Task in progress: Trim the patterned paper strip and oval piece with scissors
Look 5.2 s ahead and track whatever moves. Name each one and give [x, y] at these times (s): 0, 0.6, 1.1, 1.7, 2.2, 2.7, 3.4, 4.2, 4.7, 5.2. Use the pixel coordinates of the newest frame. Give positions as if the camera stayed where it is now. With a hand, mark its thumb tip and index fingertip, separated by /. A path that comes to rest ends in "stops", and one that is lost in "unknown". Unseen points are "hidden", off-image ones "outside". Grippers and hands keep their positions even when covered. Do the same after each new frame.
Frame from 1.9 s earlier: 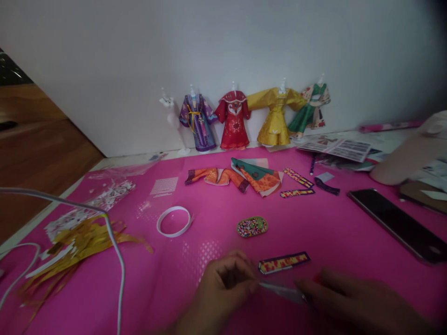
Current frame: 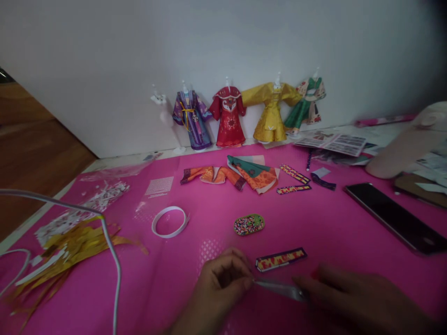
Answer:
left hand: [256, 280]/[248, 288] [256, 282]/[249, 290] [256, 284]/[250, 291] [255, 286]/[252, 292] [254, 284]/[253, 294] [253, 284]/[254, 294] [257, 285]/[253, 295] [256, 283]/[256, 294] [257, 282]/[255, 290] [256, 280]/[253, 288]
right hand: [335, 301]/[296, 288] [333, 301]/[295, 289] [335, 301]/[296, 288] [330, 300]/[297, 290] [323, 297]/[300, 291] [319, 300]/[299, 291] [322, 299]/[299, 291] [334, 301]/[298, 291] [322, 306]/[294, 294] [309, 323]/[292, 298]

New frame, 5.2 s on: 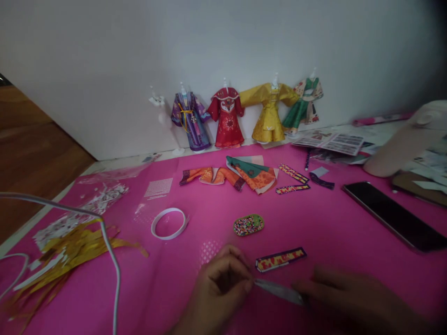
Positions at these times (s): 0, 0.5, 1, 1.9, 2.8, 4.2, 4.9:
small scissors with red handles: [296, 298] [296, 298] [298, 291] [297, 299] [297, 298] [297, 294] [302, 272]
left hand: [256, 281]/[253, 289] [256, 282]/[254, 288] [256, 282]/[251, 289] [257, 285]/[253, 292] [258, 285]/[255, 293] [258, 282]/[251, 290] [254, 291]/[257, 297]
right hand: [310, 323]/[292, 298] [307, 328]/[292, 299] [307, 321]/[294, 300] [311, 326]/[294, 299] [311, 321]/[294, 297] [307, 328]/[293, 303] [331, 293]/[303, 287]

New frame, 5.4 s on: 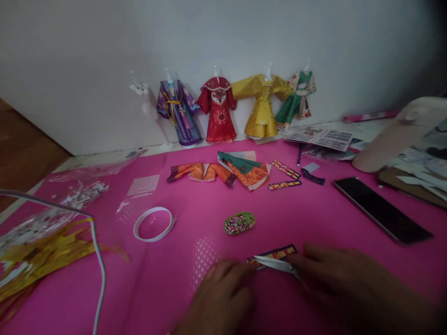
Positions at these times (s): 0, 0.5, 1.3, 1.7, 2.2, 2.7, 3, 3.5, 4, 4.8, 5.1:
small scissors with red handles: [288, 268] [288, 268] [288, 268] [287, 268] [290, 260] [289, 277] [287, 290] [287, 292] stops
left hand: [253, 301]/[256, 304] [250, 306]/[256, 312] [249, 308]/[257, 314] [247, 300]/[255, 309] [250, 310]/[257, 307] [240, 291]/[243, 285] [239, 286]/[237, 275] [244, 285]/[237, 278] [245, 286]/[239, 283] [245, 283]/[240, 283] [245, 285]/[242, 279]
right hand: [314, 275]/[285, 268] [312, 273]/[285, 267] [311, 274]/[286, 268] [312, 276]/[285, 268] [315, 275]/[291, 268] [319, 292]/[283, 271] [312, 307]/[281, 288] [315, 306]/[280, 290] [322, 309]/[281, 291] [304, 312]/[280, 300] [296, 323]/[278, 308]

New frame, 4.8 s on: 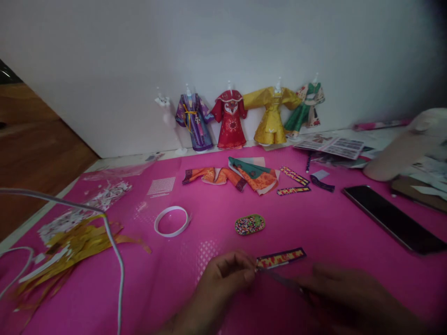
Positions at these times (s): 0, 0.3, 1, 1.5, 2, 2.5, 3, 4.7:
right hand: [313, 309]/[289, 295] [305, 318]/[287, 303] [305, 326]/[290, 309] [306, 324]/[290, 307] [306, 327]/[284, 300] [307, 325]/[287, 307] [313, 315]/[287, 302] [332, 298]/[293, 282]

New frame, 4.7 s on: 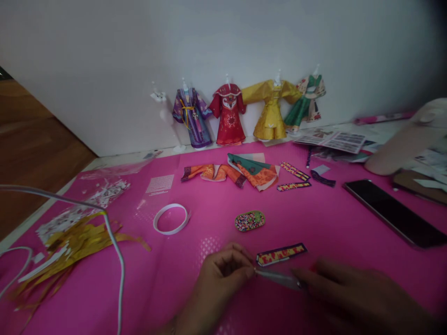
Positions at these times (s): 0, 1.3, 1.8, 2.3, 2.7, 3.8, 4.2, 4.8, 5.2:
right hand: [333, 293]/[294, 278] [335, 295]/[296, 283] [336, 296]/[295, 281] [335, 296]/[295, 280] [337, 299]/[297, 284] [340, 300]/[296, 283] [336, 300]/[294, 284] [333, 308]/[292, 291] [335, 308]/[292, 286]

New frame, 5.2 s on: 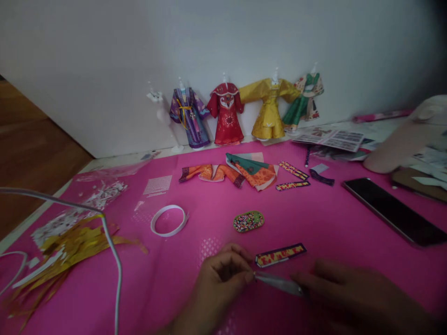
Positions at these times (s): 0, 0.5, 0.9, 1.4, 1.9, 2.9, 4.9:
left hand: [258, 276]/[253, 283] [256, 277]/[252, 284] [256, 278]/[253, 282] [257, 276]/[252, 281] [256, 275]/[252, 282] [259, 277]/[253, 283] [251, 292]/[265, 299]
right hand: [335, 309]/[292, 288] [337, 311]/[294, 292] [332, 307]/[293, 291] [329, 313]/[292, 301] [323, 316]/[293, 306] [332, 311]/[292, 293] unknown

